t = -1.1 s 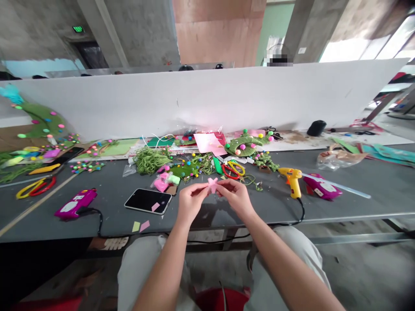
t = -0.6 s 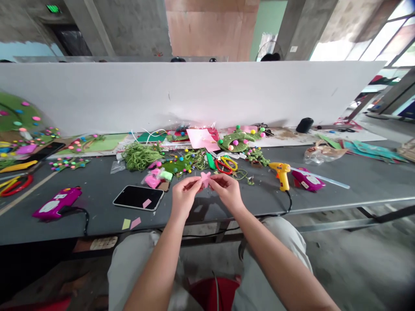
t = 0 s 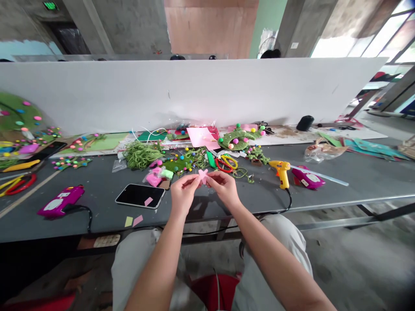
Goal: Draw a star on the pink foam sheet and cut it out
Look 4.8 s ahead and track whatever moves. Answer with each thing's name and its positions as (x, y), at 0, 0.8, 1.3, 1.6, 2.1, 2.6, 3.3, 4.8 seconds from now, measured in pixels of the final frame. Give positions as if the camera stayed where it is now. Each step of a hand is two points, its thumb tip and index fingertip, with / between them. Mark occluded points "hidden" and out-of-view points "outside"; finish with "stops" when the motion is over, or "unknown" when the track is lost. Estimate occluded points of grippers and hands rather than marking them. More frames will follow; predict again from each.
small pink foam star: (203, 176) (203, 183) (211, 192) (210, 193) (209, 192) (206, 188) stops
left hand: (198, 175)/(197, 172) (201, 179)/(201, 179) (203, 190)/(202, 183) (207, 195)/(208, 190) (208, 196)/(208, 188) (206, 189)/(203, 188) stops
right hand: (206, 178)/(207, 176) (204, 182)/(205, 179) (213, 193)/(213, 193) (212, 194)/(211, 193) (211, 192)/(210, 192) (210, 183)/(211, 183) (208, 188)/(206, 185) (207, 187)/(207, 185)

